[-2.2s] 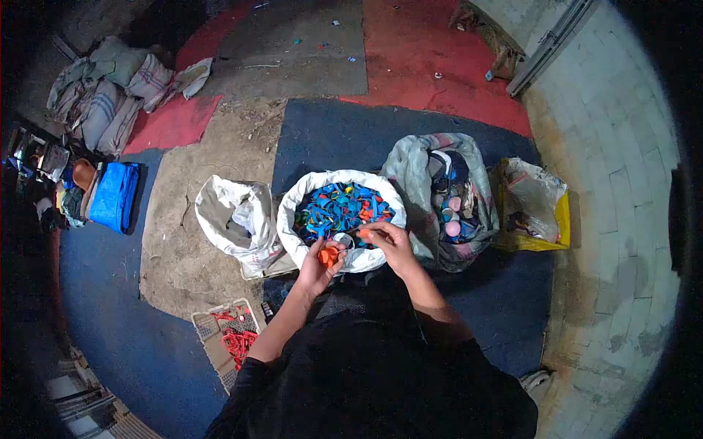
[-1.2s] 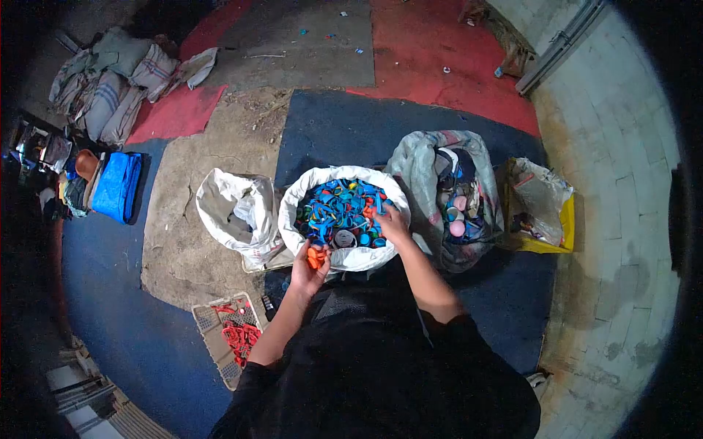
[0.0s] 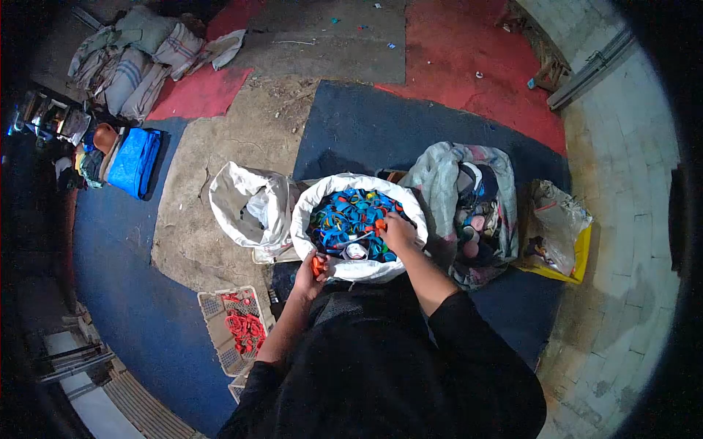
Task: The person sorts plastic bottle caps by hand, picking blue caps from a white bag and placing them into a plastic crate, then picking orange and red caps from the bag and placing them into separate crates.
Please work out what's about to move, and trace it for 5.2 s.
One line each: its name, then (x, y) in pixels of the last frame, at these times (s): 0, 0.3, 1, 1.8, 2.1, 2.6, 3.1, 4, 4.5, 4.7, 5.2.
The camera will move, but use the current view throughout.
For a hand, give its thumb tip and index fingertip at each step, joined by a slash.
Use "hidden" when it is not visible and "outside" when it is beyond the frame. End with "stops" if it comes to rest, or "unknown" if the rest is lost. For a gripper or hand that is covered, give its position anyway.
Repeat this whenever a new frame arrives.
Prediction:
handful of orange bottle caps: (319, 267) (319, 265) (324, 268) (349, 273) (337, 278) (322, 270) (319, 273) stops
orange bottle cap: (380, 225) (376, 225) (393, 242) hidden hidden hidden hidden hidden hidden hidden hidden
left hand: (312, 250)/(319, 262) (313, 250)/(320, 262) (318, 251)/(326, 262) (342, 251)/(357, 251) (328, 253)/(341, 258) (315, 252)/(324, 259) (311, 256)/(322, 263) (313, 258)/(319, 268) (310, 254)/(317, 266) stops
right hand: (382, 227)/(384, 224) (379, 232)/(381, 228) (391, 245)/(388, 236) (353, 269)/(340, 258) (346, 265)/(341, 246) (352, 230)/(364, 218) (350, 244)/(343, 240) (372, 229)/(381, 215) (397, 222)/(396, 213) (391, 222)/(394, 211) (381, 215)/(384, 214)

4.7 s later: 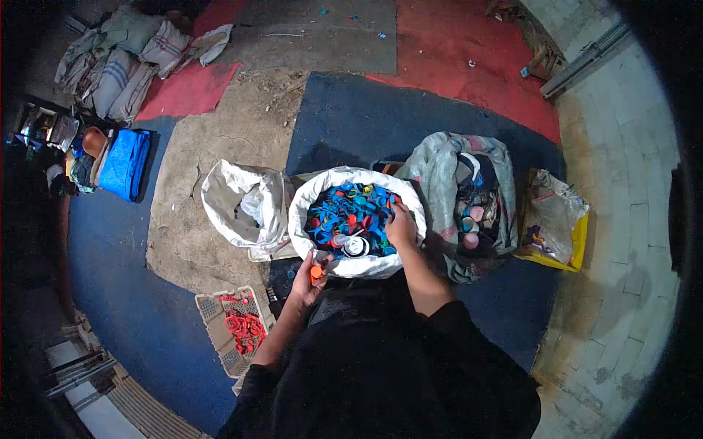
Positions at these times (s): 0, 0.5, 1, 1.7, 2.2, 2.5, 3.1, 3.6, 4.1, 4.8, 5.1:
handful of orange bottle caps: (317, 272) (316, 274) (334, 257) (338, 255) (311, 269) (307, 273) (310, 282) stops
left hand: (308, 252)/(317, 264) (308, 254)/(316, 265) (324, 237)/(339, 246) (330, 230)/(344, 239) (303, 251)/(307, 262) (298, 257)/(304, 268) (308, 266)/(319, 263) (309, 264)/(320, 260) (308, 265)/(319, 261) (308, 265)/(319, 260) (311, 263)/(317, 268)
right hand: (391, 216)/(393, 204) (380, 209)/(383, 208) (396, 229)/(388, 219) (338, 260)/(337, 251) (352, 259)/(356, 254) (371, 229)/(376, 225) (353, 235)/(355, 228) (343, 247)/(345, 244) (341, 249)/(344, 240) (336, 240)/(340, 236) (337, 242)/(340, 240)

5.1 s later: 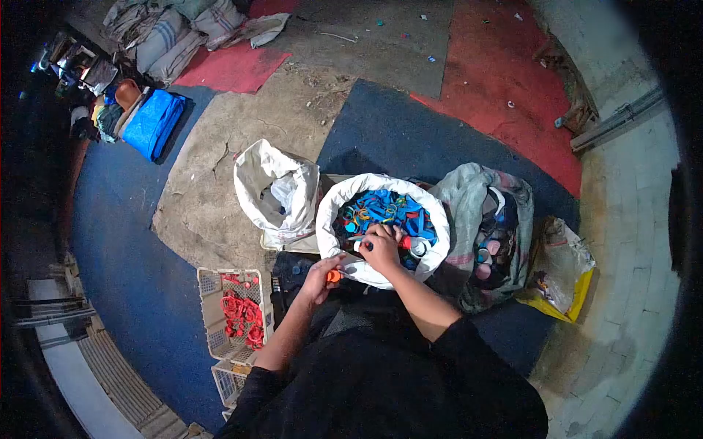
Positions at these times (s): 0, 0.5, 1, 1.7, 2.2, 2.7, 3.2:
handful of orange bottle caps: (333, 275) (362, 259) (357, 257) (351, 254) (367, 250) (371, 247) (377, 254)
small black and white plastic piece: (364, 245) (378, 244) (381, 240) hidden hidden hidden hidden
left hand: (336, 259)/(341, 264) (368, 242)/(367, 248) (376, 247)/(371, 252) (350, 234)/(361, 242) (362, 235)/(373, 235) (367, 231)/(378, 233) (371, 248)/(383, 239)
right hand: (364, 244)/(367, 243) (378, 243)/(380, 241) (393, 235)/(386, 234) (396, 241)/(390, 233) (381, 246)/(373, 237) (384, 250)/(397, 231) (394, 239)/(383, 235)

